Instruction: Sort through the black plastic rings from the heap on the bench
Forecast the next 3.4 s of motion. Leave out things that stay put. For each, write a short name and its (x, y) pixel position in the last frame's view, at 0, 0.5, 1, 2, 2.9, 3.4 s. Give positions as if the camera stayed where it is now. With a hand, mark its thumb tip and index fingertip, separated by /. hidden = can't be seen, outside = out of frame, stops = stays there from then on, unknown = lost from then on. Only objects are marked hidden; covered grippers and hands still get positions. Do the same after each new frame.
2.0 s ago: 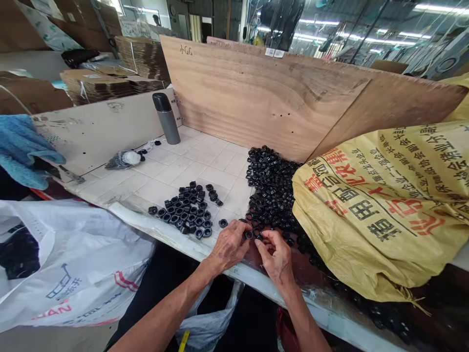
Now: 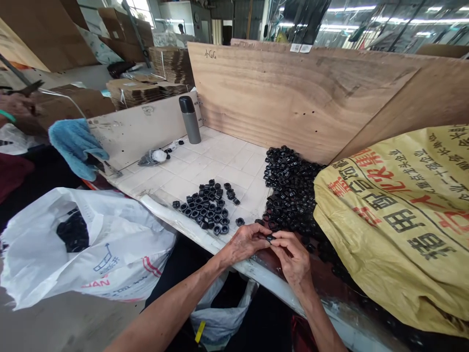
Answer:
black plastic ring: (269, 238) (271, 239) (270, 236) hidden (246, 215) (246, 215)
black plastic ring: hidden hidden hidden (289, 235) (290, 240) (272, 238)
left hand: (272, 245)/(271, 235) (270, 243)/(271, 234) (268, 240)/(270, 232) (248, 231)/(253, 227) (259, 233)/(266, 230) (270, 244)/(273, 233)
right hand: (275, 243)/(273, 245) (275, 243)/(274, 235) (274, 245)/(272, 248) (294, 242)/(293, 234) (288, 241)/(290, 240) (278, 242)/(276, 236)

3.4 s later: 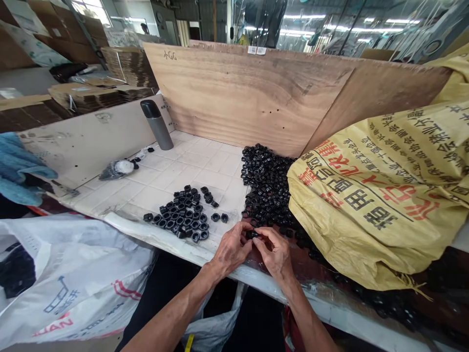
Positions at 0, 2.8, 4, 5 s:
black plastic ring: (252, 235) (254, 233) (254, 232) (220, 272)
left hand: (251, 241)/(253, 230) (254, 239)/(255, 234) (252, 237)/(256, 231) (215, 279)/(224, 267)

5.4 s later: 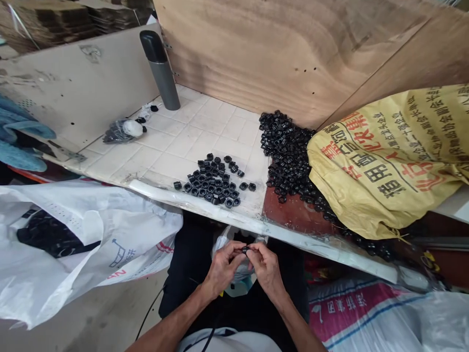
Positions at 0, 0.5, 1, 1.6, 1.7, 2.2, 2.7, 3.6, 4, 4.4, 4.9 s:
handful of black plastic rings: (213, 189) (213, 189) (213, 189) (213, 189) (213, 189) (234, 184) (244, 183) (236, 256) (241, 241) hidden hidden
handful of black plastic rings: hidden hidden hidden hidden hidden (217, 163) (217, 163) (217, 163) (217, 163) (217, 163) (238, 180)
left hand: (245, 254)/(248, 248) (245, 258)/(247, 254) (242, 271)/(254, 271) (219, 234)/(217, 223) (214, 213)/(196, 196) (235, 187)/(227, 175) (237, 176)/(239, 177) (232, 239)/(238, 249) (242, 236)/(242, 239) (216, 178)/(202, 163) (239, 174)/(241, 177)
right hand: (249, 250)/(247, 251) (247, 255)/(246, 258) (249, 261)/(250, 262) (251, 248)/(252, 242) (245, 229)/(255, 209) (233, 200)/(239, 178) (243, 190)/(241, 176) (235, 257)/(237, 239) (243, 240)/(240, 233) (240, 215)/(262, 193) (239, 187)/(242, 169)

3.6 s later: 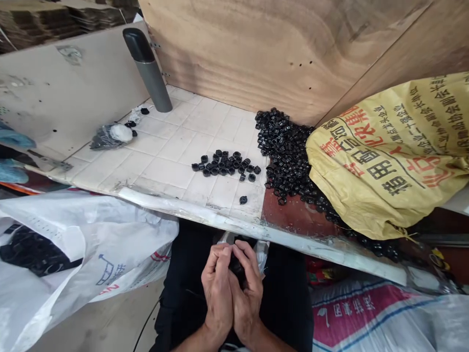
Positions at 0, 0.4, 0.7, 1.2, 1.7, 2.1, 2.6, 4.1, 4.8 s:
handful of black plastic rings: (235, 266) (241, 246) hidden hidden hidden hidden hidden hidden hidden
handful of black plastic rings: (213, 165) (213, 165) (213, 165) (235, 182) (252, 196) (251, 261) (241, 261) hidden hidden
handful of black plastic rings: (240, 164) (240, 164) (240, 164) (240, 164) (240, 164) (240, 164) (240, 164) (241, 189) (256, 246)
left hand: (229, 248)/(236, 258) (242, 242)/(242, 244) (211, 181)/(196, 166) (235, 177)/(238, 179) (248, 185)/(256, 192) (249, 260)/(258, 262) (236, 250)/(241, 251) (239, 180)/(242, 185) (246, 236)/(253, 233)
right hand: (234, 267)/(235, 247) (243, 245)/(239, 238) (238, 220)/(261, 196) (236, 190)/(239, 171) (254, 182)/(248, 180) (256, 265)/(249, 255) (245, 251)/(242, 253) (240, 199)/(237, 182) (255, 252)/(247, 240)

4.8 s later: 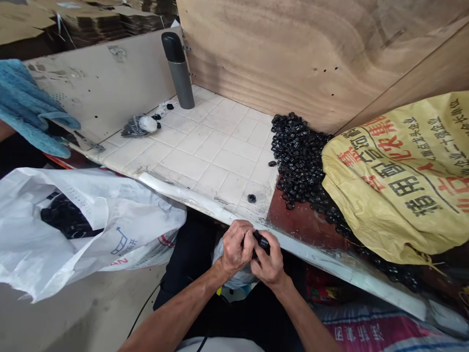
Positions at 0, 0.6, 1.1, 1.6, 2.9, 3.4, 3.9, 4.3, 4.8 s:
handful of black plastic rings: (258, 242) (255, 254) hidden hidden hidden hidden hidden hidden hidden
small white plastic bag: (234, 272) (234, 272) (241, 267) (244, 264) (247, 253) stops
left hand: (249, 233)/(256, 232) (247, 261)/(254, 255) (233, 240)/(226, 233) (224, 239)/(223, 245) (265, 192)/(274, 168) (276, 195)/(274, 191) (279, 207)/(276, 201) (289, 208)/(287, 199) (266, 199)/(265, 197)
right hand: (256, 251)/(249, 238) (252, 256)/(246, 255) (252, 205)/(247, 201) (247, 267)/(248, 272) (290, 190)/(294, 188) (306, 215)/(320, 203) (295, 206)/(330, 194) (298, 199)/(304, 183) (293, 200)/(290, 194)

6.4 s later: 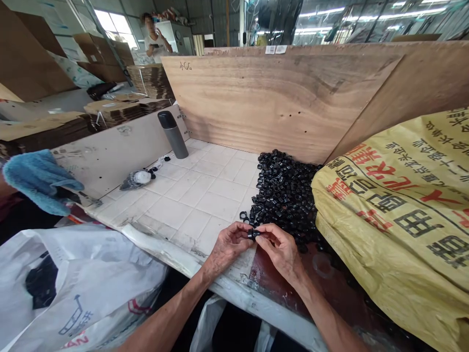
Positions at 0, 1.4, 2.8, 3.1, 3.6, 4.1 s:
right hand: (259, 237)/(258, 233) (259, 237)/(256, 233) (260, 235)/(263, 237) (261, 234)/(261, 230) (259, 236)/(258, 228) (259, 238)/(265, 253)

